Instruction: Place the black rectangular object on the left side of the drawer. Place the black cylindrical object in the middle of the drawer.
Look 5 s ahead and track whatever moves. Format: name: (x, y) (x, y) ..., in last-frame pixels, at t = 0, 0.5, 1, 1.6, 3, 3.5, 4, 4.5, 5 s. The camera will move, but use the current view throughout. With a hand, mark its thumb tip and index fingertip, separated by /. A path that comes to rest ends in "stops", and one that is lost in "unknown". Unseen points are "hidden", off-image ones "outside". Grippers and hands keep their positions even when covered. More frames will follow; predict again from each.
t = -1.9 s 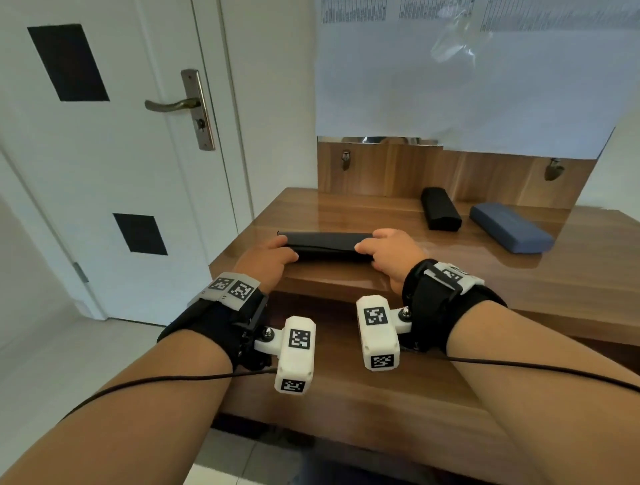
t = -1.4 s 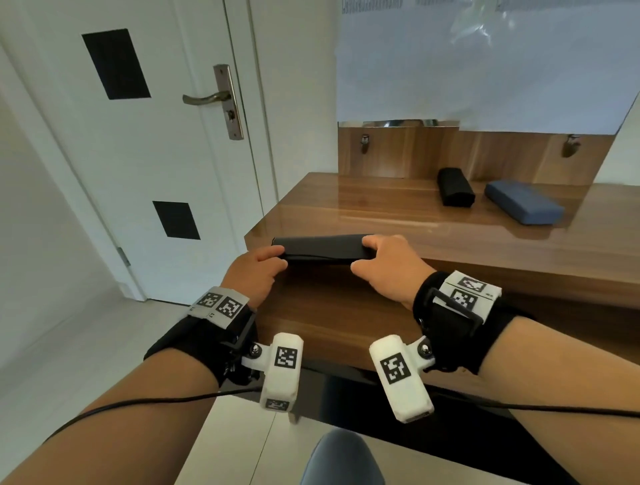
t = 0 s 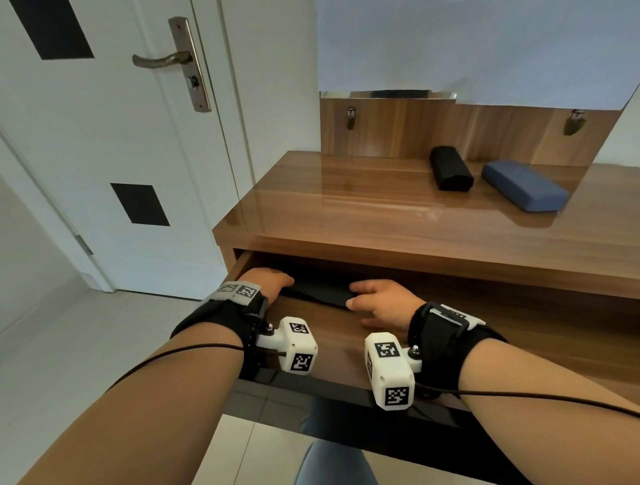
flat black rectangular case: (320, 288) (307, 299) (306, 294) (303, 278) (282, 279) stops
black cylindrical case: (451, 168) (451, 168) (451, 168) (451, 168) (449, 165) (446, 165) (443, 169) (414, 185) (394, 238)
left hand: (279, 284)/(273, 269) (277, 300)/(273, 287) (292, 295)/(279, 282) (290, 295)/(286, 292) (396, 216)/(400, 213) (379, 201)/(387, 208) (385, 204)/(387, 212) (354, 221)/(354, 216) (338, 253)/(328, 244)
right hand: (348, 303)/(350, 286) (336, 314)/(336, 314) (326, 311)/(335, 278) (325, 289)/(343, 270) (449, 183)/(465, 176) (434, 176)/(458, 172) (445, 178)/(461, 173) (436, 199)/(444, 180) (428, 272)/(436, 240)

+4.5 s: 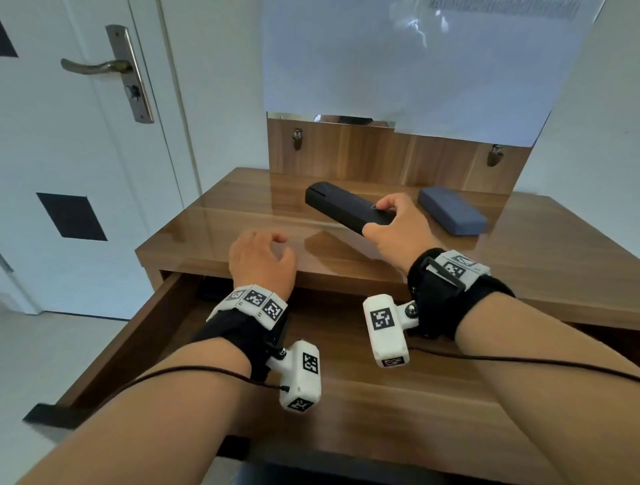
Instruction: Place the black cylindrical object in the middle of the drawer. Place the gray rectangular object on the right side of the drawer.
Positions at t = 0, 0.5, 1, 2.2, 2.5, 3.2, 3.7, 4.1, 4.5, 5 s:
black cylindrical case: (349, 208) (323, 278) (324, 322) (341, 350) (340, 357) (414, 406) stops
blue-gray rectangular case: (452, 210) (452, 210) (452, 210) (452, 210) (452, 210) (452, 210) (452, 210) (450, 208) (446, 206) (453, 225)
left hand: (287, 244)/(288, 238) (267, 277)/(260, 267) (258, 279)/(263, 268) (299, 332)/(297, 295) (296, 328)/(293, 293) (309, 317)/(317, 298) (356, 262)/(369, 260) (396, 262)/(392, 244) stops
right hand: (365, 224)/(375, 205) (352, 297)/(359, 265) (362, 328)/(357, 295) (380, 341)/(395, 312) (372, 339)/(382, 311) (387, 291)/(383, 286) (445, 235)/(445, 224) (454, 219)/(476, 206) (441, 227)/(470, 215) (468, 247)/(484, 218)

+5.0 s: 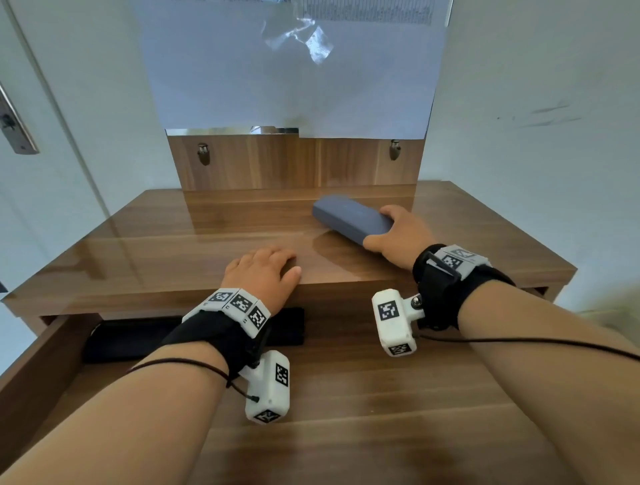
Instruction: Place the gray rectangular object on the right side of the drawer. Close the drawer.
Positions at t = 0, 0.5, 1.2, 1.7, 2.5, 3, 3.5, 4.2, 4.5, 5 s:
blue-gray rectangular case: (353, 220) (346, 288) (365, 348) (362, 343) (353, 354) (352, 393) stops
wooden drawer with black front: (305, 410) (305, 410) (305, 410) (305, 410) (305, 410) (305, 410) (305, 410) (305, 410) (305, 410) (301, 375)
left hand: (298, 265)/(295, 249) (296, 311)/(295, 299) (299, 349)/(304, 328) (292, 350)/(297, 331) (293, 349)/(297, 330) (291, 334)/(295, 322) (265, 301)/(271, 290) (251, 299)/(265, 288) (253, 313)/(268, 306) (240, 319)/(240, 295)
right hand: (364, 239)/(379, 209) (373, 317)/(372, 264) (401, 355)/(384, 308) (404, 336)/(398, 298) (400, 336)/(395, 306) (401, 320)/(397, 308) (359, 322)/(361, 312) outside outside/(304, 484) (316, 462)/(307, 384)

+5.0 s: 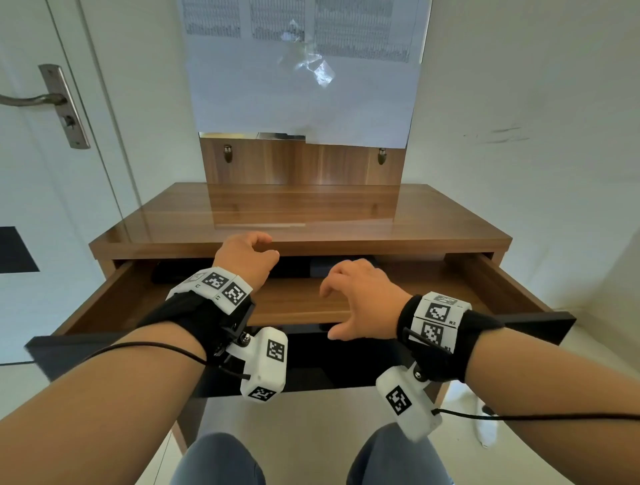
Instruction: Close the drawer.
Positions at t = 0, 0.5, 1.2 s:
wooden drawer with black front: (308, 315) (307, 293) (304, 280)
left hand: (274, 247)/(271, 237) (271, 259)/(258, 230) (272, 275)/(257, 233)
right hand: (325, 333)/(318, 293) (319, 274)/(330, 236) (321, 261)/(330, 238)

